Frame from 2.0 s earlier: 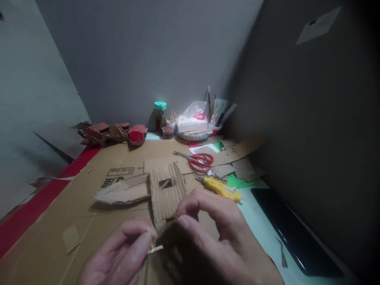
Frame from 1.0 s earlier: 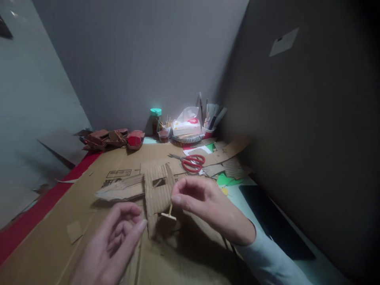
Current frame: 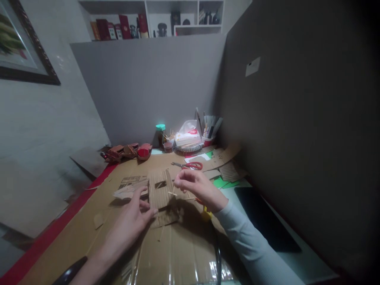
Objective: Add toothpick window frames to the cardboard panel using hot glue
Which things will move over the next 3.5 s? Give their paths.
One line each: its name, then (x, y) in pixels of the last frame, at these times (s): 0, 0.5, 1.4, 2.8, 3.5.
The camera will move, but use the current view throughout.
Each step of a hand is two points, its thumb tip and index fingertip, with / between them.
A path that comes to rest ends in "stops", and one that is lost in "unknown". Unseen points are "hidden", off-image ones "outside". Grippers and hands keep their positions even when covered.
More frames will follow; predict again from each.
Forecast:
T-shaped toothpick frame: (173, 192) (172, 193) (168, 197) (163, 203) (162, 203)
cardboard panel with two window cutouts: (161, 195) (161, 191) (144, 190) (166, 199) (164, 201)
left hand: (156, 205)/(151, 189) (156, 195)/(151, 185) (157, 193)/(164, 194) (164, 194)/(158, 188) (161, 195)/(157, 188)
right hand: (173, 182)/(177, 185) (172, 182)/(177, 185) (169, 189)/(173, 190) (165, 197)/(165, 200) (164, 195)/(165, 198)

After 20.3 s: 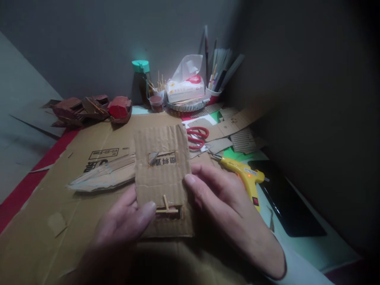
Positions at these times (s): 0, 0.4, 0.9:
T-shaped toothpick frame: (167, 208) (165, 217) (166, 222)
cardboard panel with two window cutouts: (163, 181) (159, 188) (156, 191)
left hand: (163, 198)/(161, 172) (163, 193)/(152, 176) (168, 198)/(152, 183)
right hand: (190, 177)/(188, 191) (183, 181)/(184, 197) (183, 186)/(191, 206)

